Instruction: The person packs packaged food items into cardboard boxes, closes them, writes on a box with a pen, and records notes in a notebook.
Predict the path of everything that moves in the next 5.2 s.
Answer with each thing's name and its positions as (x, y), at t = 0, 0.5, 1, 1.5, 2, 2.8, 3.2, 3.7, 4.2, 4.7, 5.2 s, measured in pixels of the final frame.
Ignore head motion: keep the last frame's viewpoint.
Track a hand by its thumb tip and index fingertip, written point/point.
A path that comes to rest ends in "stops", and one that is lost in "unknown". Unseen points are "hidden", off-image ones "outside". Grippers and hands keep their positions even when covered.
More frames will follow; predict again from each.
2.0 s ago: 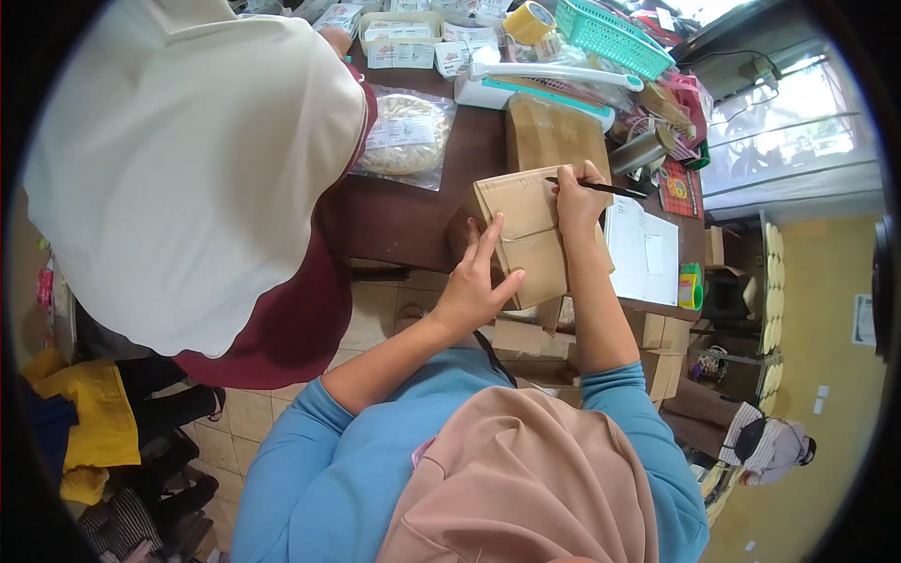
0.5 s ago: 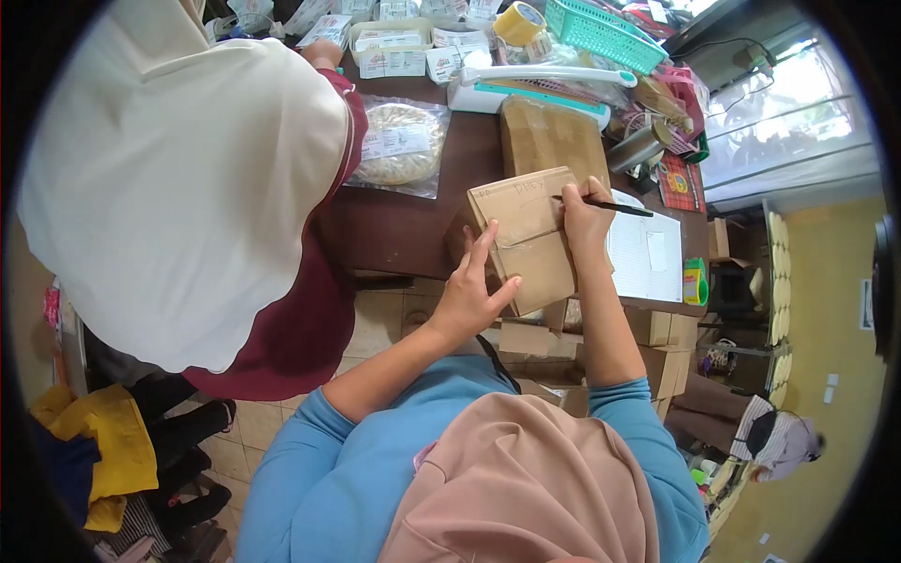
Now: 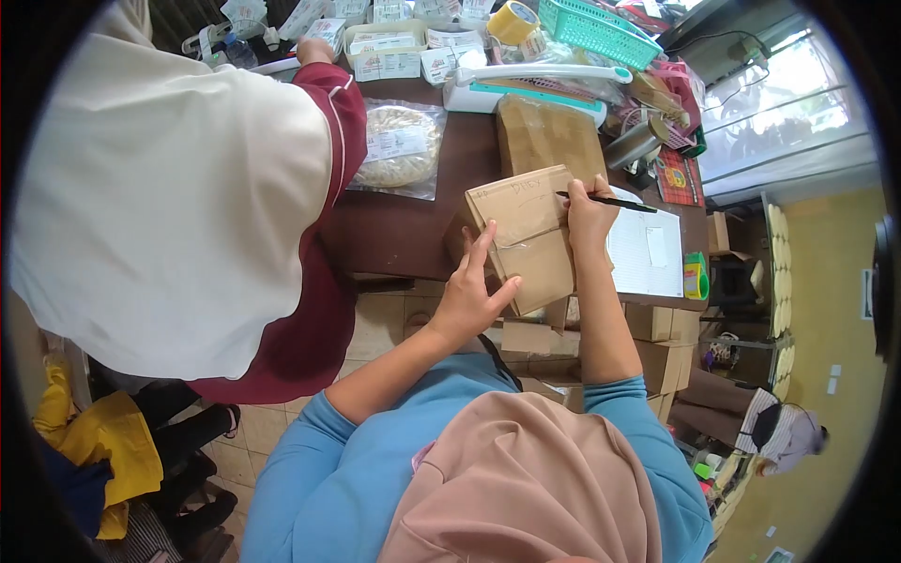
black pen: (607, 201) (584, 209) (579, 209) (614, 244) (607, 205) (606, 209) (602, 205) (605, 208) (607, 209) (615, 208) (595, 265)
left hand: (514, 280)/(490, 222) (515, 280)/(489, 223) (514, 281)/(489, 223) (503, 276)/(490, 217) (496, 271)/(491, 211) (498, 273)/(492, 209) (497, 272)/(492, 212) (493, 272)/(489, 212) (498, 273)/(491, 209) (492, 271)/(489, 213) (493, 248)/(490, 231)
right hand: (574, 181)/(580, 199) (544, 189)/(554, 211) (542, 191)/(549, 212) (597, 223)/(592, 227) (576, 181)/(577, 200) (571, 188)/(575, 206) (569, 179)/(573, 201) (573, 185)/(578, 205) (573, 187)/(578, 205) (581, 182)/(582, 201) (588, 247)/(575, 253)

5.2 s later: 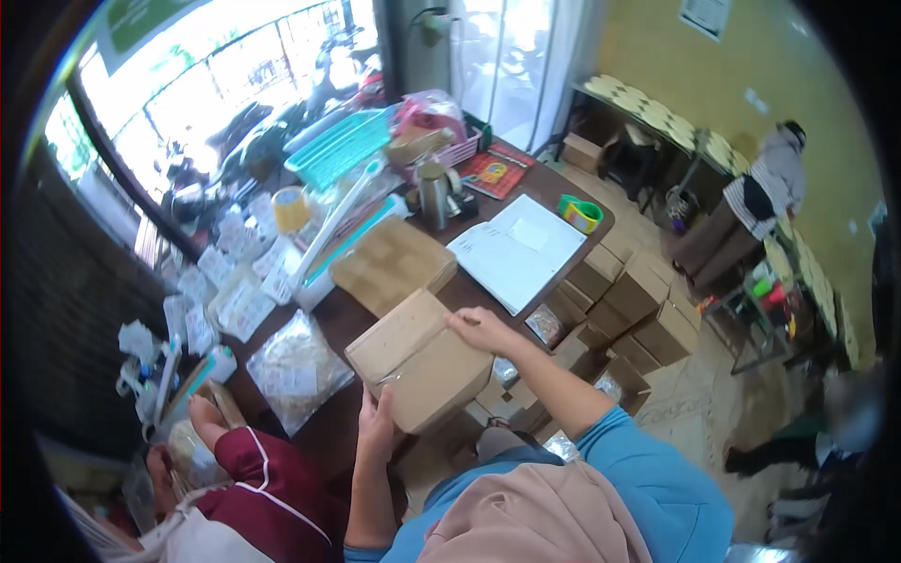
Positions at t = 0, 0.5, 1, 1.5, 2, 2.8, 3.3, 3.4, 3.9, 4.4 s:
small taped cardboard box: (420, 362) (412, 378) (473, 370) (629, 277) (669, 267) stops
black pen: (467, 320) (475, 363) (544, 355) (691, 283) (706, 271) (698, 267) (678, 241) (646, 239) (547, 247) (546, 236)
left hand: (386, 387)/(382, 375) (377, 376)/(382, 384) (464, 379)/(446, 363) (640, 252)/(625, 240) (671, 233)/(656, 232) (647, 237)/(637, 224) (553, 278)/(535, 255) (548, 282)/(532, 260) (504, 291)/(480, 272) (493, 297)/(464, 277)
right hand: (444, 319)/(451, 326) (462, 351)/(470, 361) (536, 340)/(540, 361) (681, 263)/(678, 271) (701, 255)/(696, 267) (694, 254)/(694, 265) (675, 224)/(684, 214) (639, 221)/(640, 211) (536, 258)/(534, 232) (535, 248)/(540, 225)

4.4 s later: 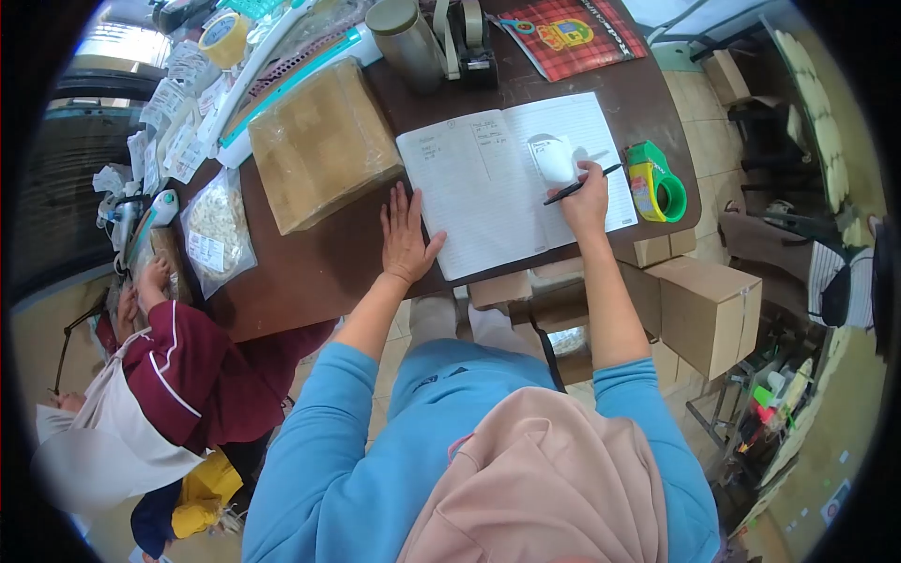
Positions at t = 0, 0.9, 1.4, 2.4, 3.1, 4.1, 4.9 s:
black pen: (581, 184) (567, 223) (582, 229) (519, 225) (593, 190) (607, 155) (634, 144)
mostly blank white paper slip: (553, 163) (481, 206) (475, 202) (481, 214) (559, 172) (594, 162) (599, 133)
left hand: (443, 233)/(413, 189) (458, 244)/(423, 196) (553, 252)/(545, 207) (476, 243)/(445, 207) (430, 226)/(400, 202) (432, 226)/(400, 201) unknown
right hand: (553, 189)/(584, 162) (538, 221)/(558, 199) (566, 218)/(575, 199) (505, 225)/(514, 205) (585, 185)/(591, 173) (610, 173)/(623, 167) (620, 142)/(638, 139)

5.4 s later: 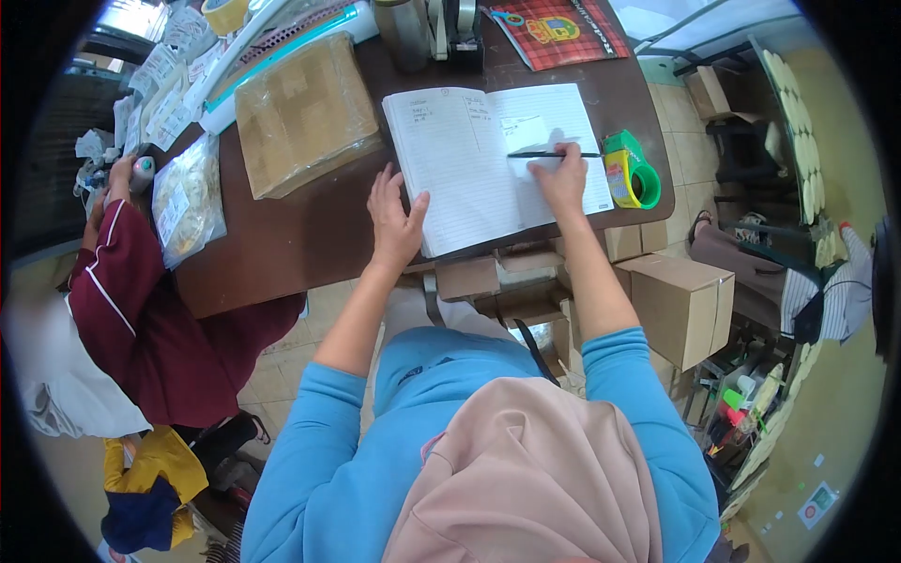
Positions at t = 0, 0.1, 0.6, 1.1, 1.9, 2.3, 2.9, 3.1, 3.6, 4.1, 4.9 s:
black pen: (553, 155) (553, 157) (545, 131) (522, 153) (511, 153) (550, 152) (591, 183) (580, 167) (509, 162) (496, 168) (515, 159)
left hand: (427, 195)/(403, 173) (434, 192)/(408, 169) (444, 188)/(421, 159) (435, 190)/(411, 166) (420, 200)/(402, 202) (438, 201)/(424, 168) (471, 190)/(482, 159) (459, 191)/(467, 161) (457, 195)/(467, 163) stops
right hand: (531, 167)/(557, 150) (526, 168)/(553, 153) (554, 161)/(536, 151) (530, 186)/(534, 169) (518, 182)/(524, 166) (551, 173)/(548, 157) (612, 169)/(601, 174) (592, 155)/(593, 157) (496, 156)/(495, 134) (485, 162)/(487, 146) (501, 150)/(501, 132)

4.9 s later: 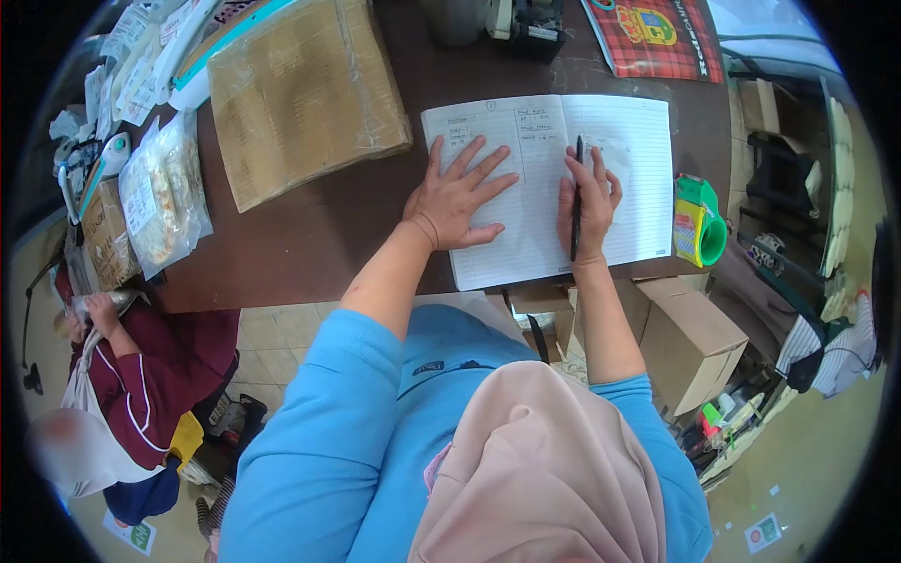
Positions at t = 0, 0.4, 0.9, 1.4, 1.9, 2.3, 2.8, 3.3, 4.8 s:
black pen: (576, 198) (610, 206) (624, 207) (693, 225) (676, 184) (681, 187) (751, 486) (581, 194) (560, 195)
mostly blank white paper slip: (608, 172) (604, 171) (600, 176) (665, 171) (642, 148) (628, 143) stops
right hand: (561, 179)/(566, 159) (592, 183)/(614, 172) (589, 200)/(638, 180) (675, 194)/(700, 189) (655, 164)/(680, 155) (667, 159)/(691, 158) outside/(810, 481) (581, 167)/(554, 155) (535, 149)/(544, 166)

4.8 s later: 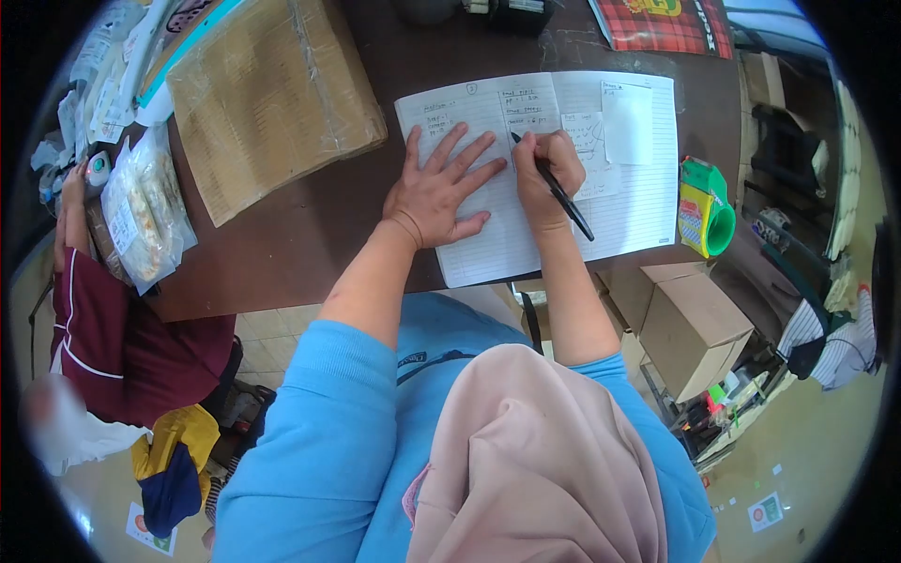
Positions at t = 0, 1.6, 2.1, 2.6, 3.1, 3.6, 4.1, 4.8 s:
black pen: (552, 186) (556, 187) (553, 186) (556, 188) (559, 186) (570, 189) (559, 190) (569, 207)
right hand: (523, 135)/(534, 154) (528, 135)/(537, 153) (528, 135)/(539, 155) (530, 136)/(540, 157) (534, 135)/(544, 156) (539, 137)/(550, 158) (539, 136)/(546, 155) (551, 164)/(559, 150)

